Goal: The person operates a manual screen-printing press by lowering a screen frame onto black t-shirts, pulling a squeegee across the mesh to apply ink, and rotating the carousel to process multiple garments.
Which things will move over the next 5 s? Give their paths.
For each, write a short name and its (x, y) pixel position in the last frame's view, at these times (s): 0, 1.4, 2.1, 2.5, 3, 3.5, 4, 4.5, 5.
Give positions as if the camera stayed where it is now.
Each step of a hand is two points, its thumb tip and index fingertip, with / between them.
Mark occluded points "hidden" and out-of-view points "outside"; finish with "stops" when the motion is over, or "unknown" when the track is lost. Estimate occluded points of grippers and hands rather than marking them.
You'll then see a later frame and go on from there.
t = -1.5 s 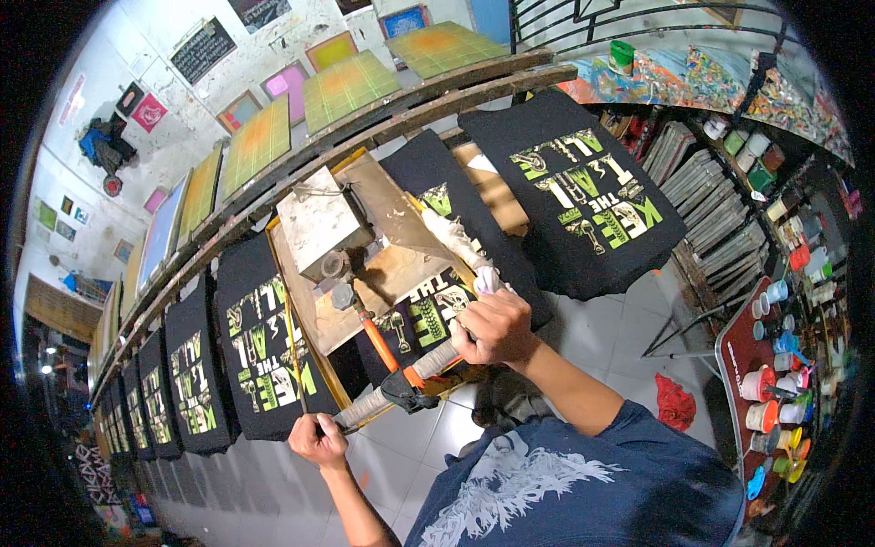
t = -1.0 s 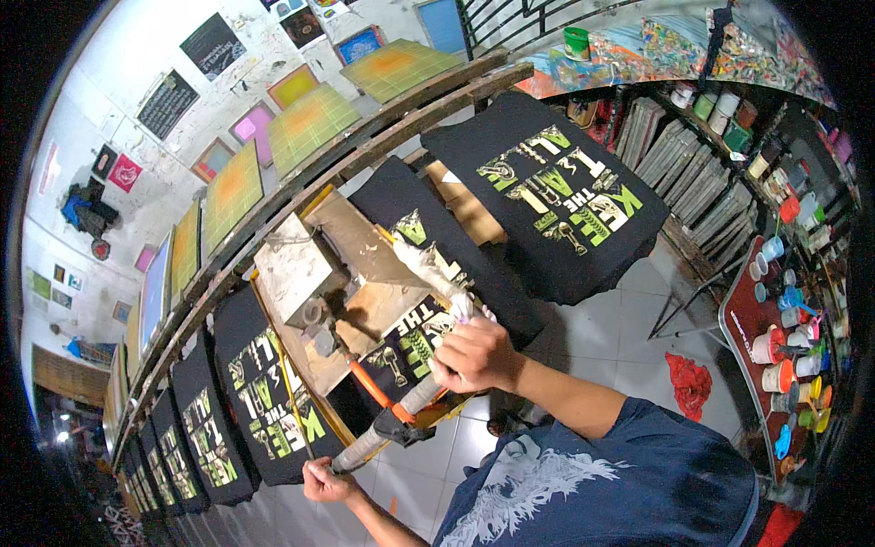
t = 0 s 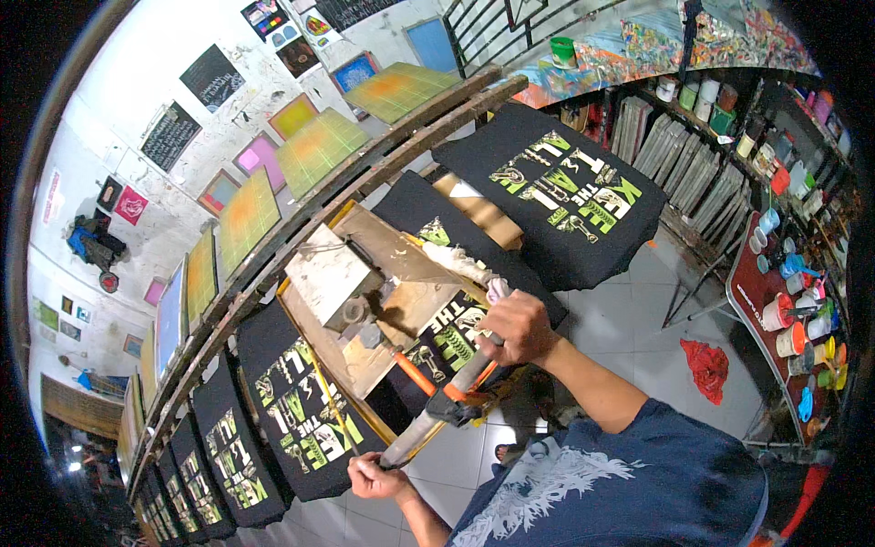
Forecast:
yellow-framed flash dryer with metal hood: (369, 309) (369, 344) (370, 347) (373, 347) (371, 336) (377, 331) (376, 338) (364, 343) (366, 343)
left hand: (356, 461)/(373, 458) (380, 430)/(378, 429) (370, 442)/(355, 429) (371, 443)/(351, 430) (369, 440)/(359, 431) (363, 451)/(358, 440) (372, 439)/(374, 441) (383, 430)/(380, 436) (383, 428)/(378, 440)
right hand: (475, 339)/(490, 330) (492, 284)/(501, 282) (474, 318)/(486, 308) (475, 319)/(485, 311) (473, 320)/(483, 312) (470, 336)/(492, 323) (477, 313)/(494, 310) (485, 296)/(503, 295) (491, 296)/(502, 296)

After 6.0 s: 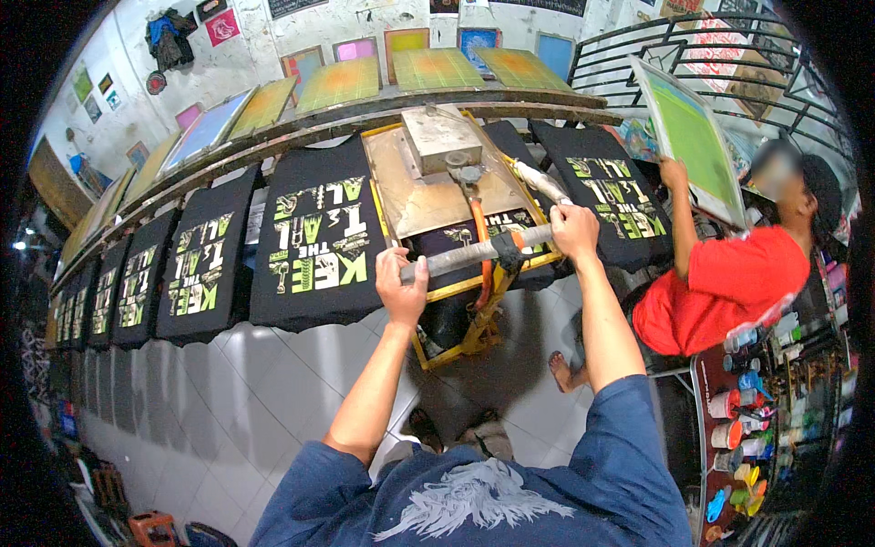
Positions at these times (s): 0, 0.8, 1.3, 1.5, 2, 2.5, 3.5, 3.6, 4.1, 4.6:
yellow-framed flash dryer with metal hood: (451, 181) (464, 190) (503, 244) (511, 253) (456, 242) (445, 240) (449, 248) (450, 246) (451, 249) (445, 252)
left hand: (423, 258)/(407, 267) (397, 273)/(396, 276) (400, 293)/(396, 298) (396, 283)/(398, 288) (337, 205)/(345, 221) (327, 207)/(350, 200) (325, 218)/(350, 211) stops
right hand: (554, 209)/(557, 219) (549, 230)/(552, 244) (570, 362)/(568, 374) (552, 383)/(552, 395) (385, 350)/(413, 354) (375, 342)/(393, 340) (413, 279)/(421, 249) (426, 266)/(430, 239) (429, 251)/(439, 241) (374, 361)/(397, 353)

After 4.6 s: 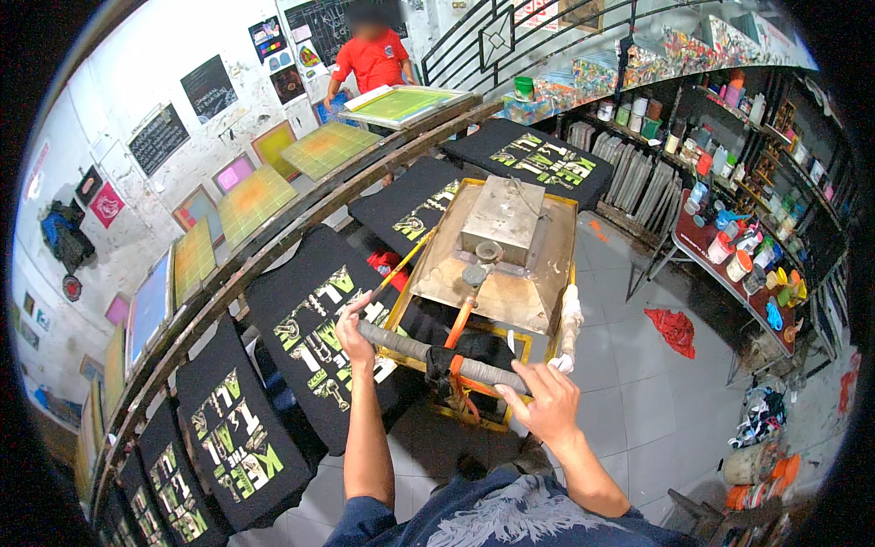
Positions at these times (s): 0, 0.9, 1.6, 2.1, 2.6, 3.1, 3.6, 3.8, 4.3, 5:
yellow-framed flash dryer with metal hood: (487, 268) (488, 268) (485, 272) (488, 267) (490, 267) (487, 265) (487, 265) (488, 265) (528, 241) (565, 216)
left hand: (350, 314)/(366, 296) (351, 336)/(366, 323) (406, 430)/(415, 428) (413, 430)/(418, 423) (404, 435)/(409, 423) (403, 435)/(407, 423) (405, 434)/(410, 424) (404, 433)/(412, 426) (538, 378)/(532, 383) (576, 301)/(569, 315)
right hand: (502, 385)/(516, 363) (523, 372)/(534, 382) (580, 328)/(591, 330) (584, 321)/(596, 325) (579, 324)/(594, 325) (580, 324)/(594, 325) (580, 324)/(596, 325) (581, 321)/(598, 322) (626, 255)/(630, 258) (661, 234)/(668, 244)

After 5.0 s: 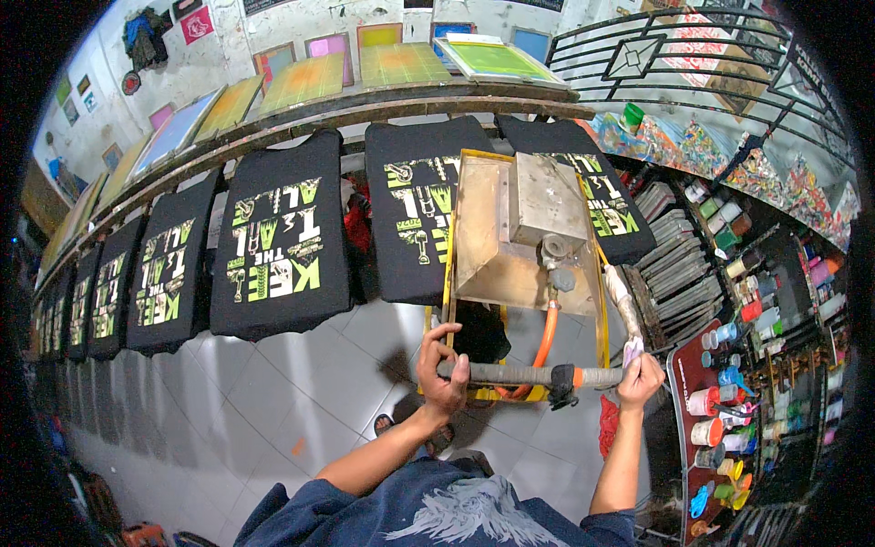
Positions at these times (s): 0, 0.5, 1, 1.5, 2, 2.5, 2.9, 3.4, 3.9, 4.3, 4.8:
yellow-framed flash dryer with metal hood: (533, 260) (529, 253) (525, 249) (530, 244) (534, 244) (549, 248) (551, 254) (506, 284) (384, 310) (328, 284) (288, 243)
left hand: (463, 357)/(450, 363) (468, 349)/(450, 347) (475, 364)/(453, 346) (471, 375)/(453, 349) (451, 383)/(436, 350) (444, 372)/(427, 339) (442, 361)/(420, 326) (448, 384)/(441, 385) (410, 479)/(387, 476) (331, 457)/(321, 448) (201, 394)/(218, 404)
right hand: (635, 356)/(636, 371) (642, 345)/(634, 354) (655, 359)/(637, 351) (653, 347)/(638, 353) (644, 349)/(633, 359) (634, 347)/(626, 354) (611, 333)/(611, 347) (621, 339)/(616, 350) (561, 359)/(567, 368) (480, 315)/(487, 317) (361, 310)/(380, 323)

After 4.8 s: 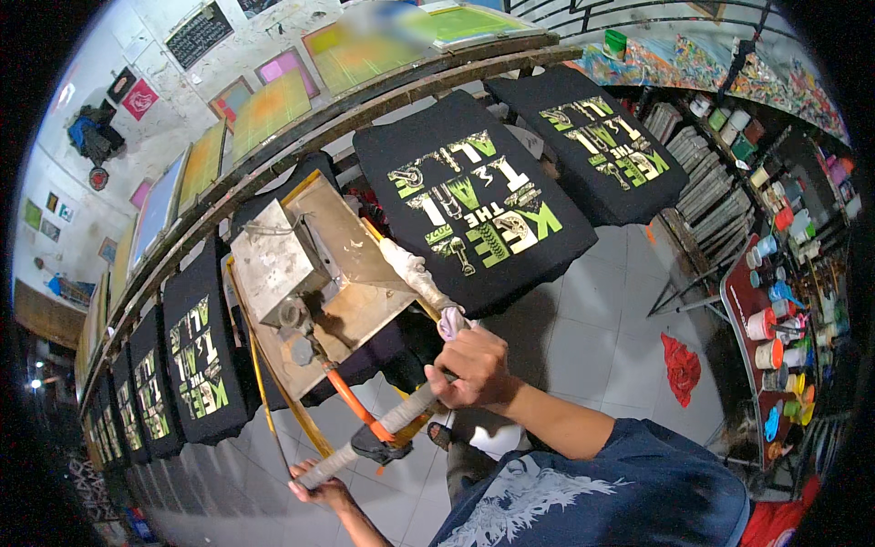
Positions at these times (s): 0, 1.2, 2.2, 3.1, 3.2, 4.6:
yellow-framed flash dryer with metal hood: (317, 308) (290, 270) (293, 289) (293, 274) (294, 271) (267, 278)
left hand: (285, 481)/(304, 481) (241, 406)/(240, 392) (235, 404)/(252, 396) (243, 429)/(269, 424) (245, 426)/(270, 425) (246, 395)/(263, 378)
right hand: (428, 366)/(452, 371) (456, 284)/(474, 248) (609, 173)/(608, 157) (326, 367)/(351, 336) (328, 367)/(356, 339) (354, 312)/(379, 320)

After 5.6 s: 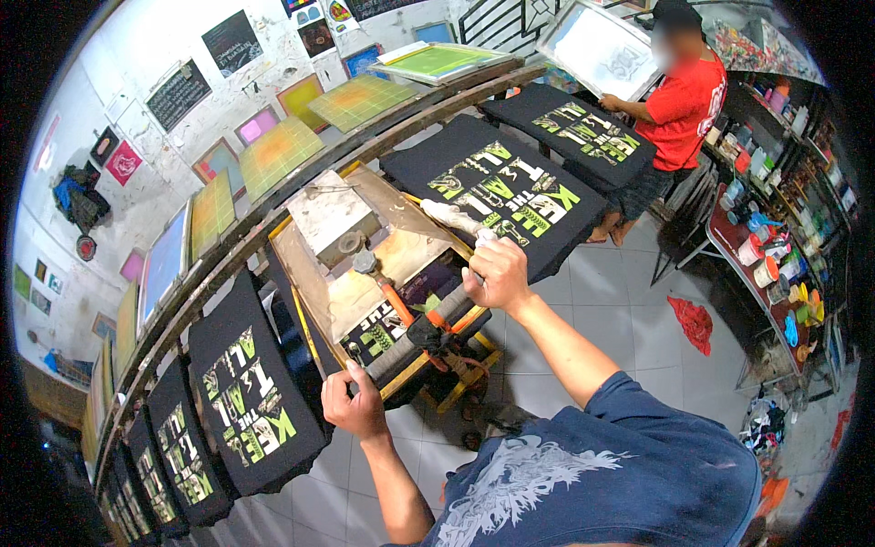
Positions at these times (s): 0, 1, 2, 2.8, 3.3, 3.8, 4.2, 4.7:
yellow-framed flash dryer with metal hood: (358, 260) (362, 256) (350, 271) (345, 273) (345, 275) (350, 288) (354, 323) (341, 317)
left hand: (348, 363)/(354, 380) (345, 362)/(351, 379) (351, 357)/(358, 377) (354, 355)/(359, 376) (354, 353)/(357, 372) (414, 388)/(383, 402) (454, 447)/(428, 465) (370, 469)/(380, 488)
right hand: (462, 268)/(481, 273) (463, 270)/(483, 275) (471, 265)/(487, 267) (474, 261)/(489, 266) (472, 260)/(487, 265) (481, 277)/(494, 280) (503, 323)/(517, 319) (454, 345)/(477, 339)

